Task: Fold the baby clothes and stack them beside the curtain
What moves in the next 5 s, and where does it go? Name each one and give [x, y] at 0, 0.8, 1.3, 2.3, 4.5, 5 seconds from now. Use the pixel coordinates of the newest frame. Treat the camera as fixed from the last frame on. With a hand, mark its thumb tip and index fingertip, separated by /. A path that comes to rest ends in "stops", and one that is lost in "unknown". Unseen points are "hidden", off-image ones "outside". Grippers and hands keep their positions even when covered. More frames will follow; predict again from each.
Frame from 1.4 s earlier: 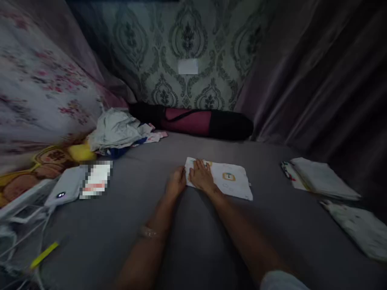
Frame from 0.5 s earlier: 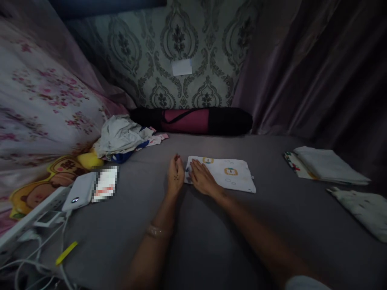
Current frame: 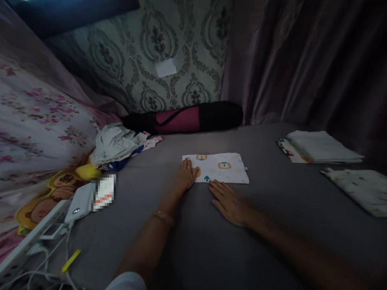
white baby garment with orange lion print: [215, 168] [215, 168] [215, 168] [215, 168] [197, 165] [191, 167]
left hand: [196, 168]/[189, 161] [209, 163]/[203, 155] [221, 168]/[216, 160] [247, 172]/[245, 163] unknown
right hand: [213, 202]/[208, 188] [215, 201]/[209, 190] [217, 200]/[211, 197] [238, 187]/[229, 189] [203, 151]/[204, 154] [181, 160]/[182, 160]

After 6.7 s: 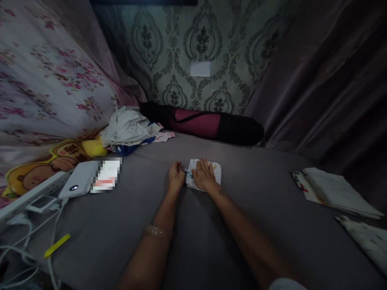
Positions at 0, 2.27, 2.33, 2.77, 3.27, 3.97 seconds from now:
white baby garment with orange lion print: [204, 175] [219, 170] [218, 173] [226, 182] [225, 183] [223, 183]
left hand: [179, 168]/[182, 163] [225, 176]/[224, 168] [227, 180]/[227, 174] [223, 180]/[224, 179] [223, 179]/[219, 168] [235, 179]/[231, 168]
right hand: [192, 170]/[197, 162] [235, 174]/[225, 171] [237, 174]/[225, 173] [230, 181]/[230, 174] [240, 180]/[243, 169] [248, 176]/[254, 167]

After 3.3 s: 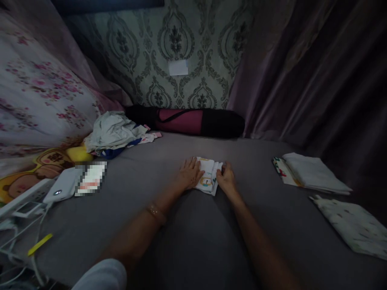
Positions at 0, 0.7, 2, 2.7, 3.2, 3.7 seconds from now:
white baby garment with orange lion print: [206, 175] [203, 175] [201, 176] [199, 178] [217, 189] [294, 233]
left hand: [203, 171]/[200, 161] [213, 170]/[211, 160] [187, 166]/[183, 163] [200, 175]/[200, 170] [216, 180]/[216, 175] [215, 184]/[218, 178]
right hand: [219, 170]/[223, 160] [226, 166]/[232, 157] [220, 175]/[221, 179] [208, 177]/[214, 178] [230, 185]/[227, 183] [310, 226]/[304, 215]

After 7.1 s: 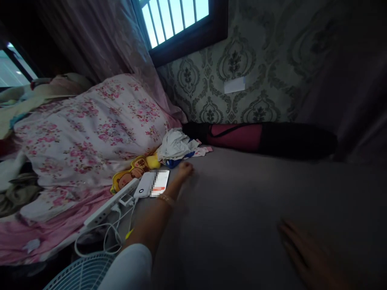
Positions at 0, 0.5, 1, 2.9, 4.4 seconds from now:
white long-sleeved baby shirt with bear: [176, 144] [176, 144] hidden [260, 215] [340, 264]
right hand: [286, 245]/[279, 227] [287, 249]/[277, 228] [287, 246]/[277, 228] [312, 253]/[302, 236] outside

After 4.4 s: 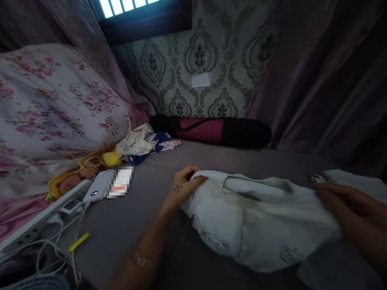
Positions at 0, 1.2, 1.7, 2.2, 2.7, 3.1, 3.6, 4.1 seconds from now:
white long-sleeved baby shirt with bear: [257, 219] [226, 223] [225, 222] [225, 224] [225, 221] [231, 219] [254, 185] [252, 162]
left hand: [205, 178]/[201, 176] [212, 194]/[210, 191] [213, 190]/[210, 192] [215, 192]/[211, 191] [216, 192]/[209, 195] [222, 182]/[216, 182] [226, 136]/[222, 137] [216, 106]/[210, 111]
right hand: [319, 194]/[316, 188] [265, 230]/[258, 215] [255, 219]/[249, 218] [263, 213]/[263, 212] [262, 210]/[260, 212] [279, 205]/[279, 207] [344, 154]/[321, 149] [359, 95]/[337, 109]

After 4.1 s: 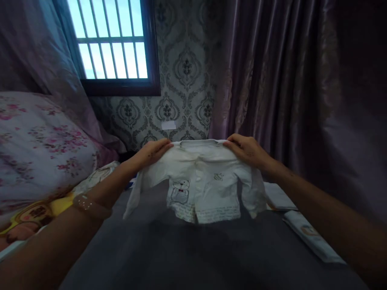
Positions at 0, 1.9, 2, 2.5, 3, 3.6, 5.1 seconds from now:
white long-sleeved baby shirt with bear: [201, 180] [204, 188] [202, 181] [195, 171] [201, 180] [206, 172] [194, 243]
left hand: [173, 148]/[171, 151] [178, 155]/[177, 158] [179, 154]/[179, 157] [183, 153]/[182, 156] [182, 154]/[181, 158] [172, 149]/[175, 144] [174, 181]/[173, 182]
right hand: [224, 144]/[225, 149] [217, 161]/[220, 162] [218, 160]/[218, 162] [217, 152]/[219, 153] [217, 155]/[219, 157] [228, 143]/[226, 142] [219, 183]/[219, 185]

